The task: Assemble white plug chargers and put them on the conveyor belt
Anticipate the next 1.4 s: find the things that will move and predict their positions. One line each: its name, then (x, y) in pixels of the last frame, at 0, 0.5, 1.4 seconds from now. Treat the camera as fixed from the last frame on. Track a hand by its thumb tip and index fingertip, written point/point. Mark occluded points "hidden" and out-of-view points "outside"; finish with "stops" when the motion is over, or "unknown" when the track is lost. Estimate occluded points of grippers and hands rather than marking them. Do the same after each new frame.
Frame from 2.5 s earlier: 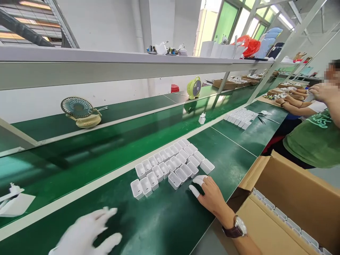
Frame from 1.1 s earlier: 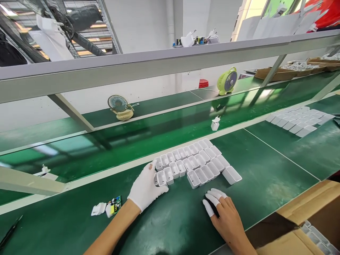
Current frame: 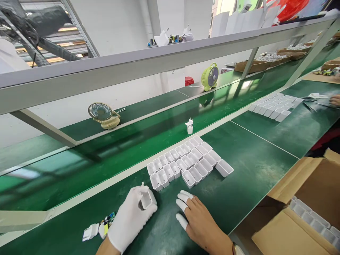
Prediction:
white charger shell: (146, 200) (181, 183) (182, 185)
left hand: (151, 203)/(150, 193) (180, 192)/(182, 191) (159, 156)/(155, 144)
right hand: (180, 212)/(175, 201) (193, 233)/(187, 227) (193, 234)/(187, 228)

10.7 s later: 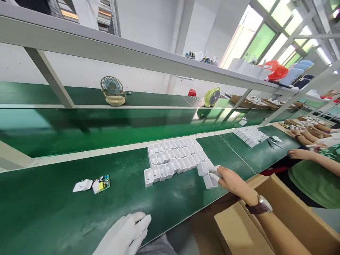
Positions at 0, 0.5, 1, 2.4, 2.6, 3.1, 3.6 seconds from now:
white charger shell: (211, 181) (198, 186) (198, 172) (201, 169) (201, 169) (201, 169) hidden
pair of white charger shells: (152, 176) (152, 176) (152, 176) (151, 176) (149, 178) (192, 175) (193, 177)
left hand: (143, 230)/(151, 222) (133, 210)/(139, 209) (130, 208)/(137, 207) (137, 186)/(140, 171) (130, 192)/(135, 180) (130, 194)/(134, 183) (132, 199)/(140, 192)
right hand: (220, 178)/(218, 179) (204, 191)/(205, 194) (200, 174)/(202, 178) (149, 190)/(151, 190) (146, 194)/(149, 196) (196, 187)/(194, 188) (179, 190)/(176, 180)

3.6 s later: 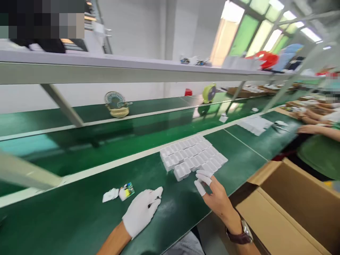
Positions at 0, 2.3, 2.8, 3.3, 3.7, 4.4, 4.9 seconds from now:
white charger shell: (179, 173) (147, 159) (103, 189) (108, 191) (110, 198) (110, 202) (111, 202)
charger circuit board: (126, 191) (134, 182) (134, 186) (129, 184) (127, 192) (124, 197) (127, 197)
left hand: (158, 199)/(162, 192) (140, 160)/(141, 155) (102, 189)/(103, 192) (113, 189)/(110, 173) (120, 206)/(114, 185) (120, 207)/(114, 186) (123, 208)/(113, 187)
right hand: (199, 184)/(195, 176) (133, 191)/(135, 181) (134, 191)/(137, 181) (130, 193)/(134, 186) (136, 195)/(129, 181) (132, 199)/(123, 185) (136, 200)/(126, 188)

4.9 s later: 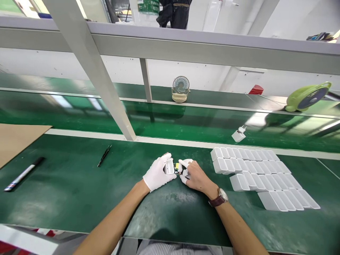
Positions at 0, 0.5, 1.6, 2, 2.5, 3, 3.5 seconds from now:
charger circuit board: (178, 169) (179, 167) (184, 165) (183, 166) (187, 169) (192, 172) (192, 172)
left hand: (174, 175)/(170, 155) (171, 173)/(176, 160) (153, 155)/(160, 146) (117, 148)/(141, 147) (153, 161)/(184, 174) (155, 164)/(182, 178) (159, 166)/(185, 168)
right hand: (184, 175)/(179, 161) (187, 177)/(184, 163) (189, 170)/(187, 159) (187, 169)/(187, 160) (183, 162)/(180, 165) (187, 157)/(185, 168) (188, 157)/(185, 166)

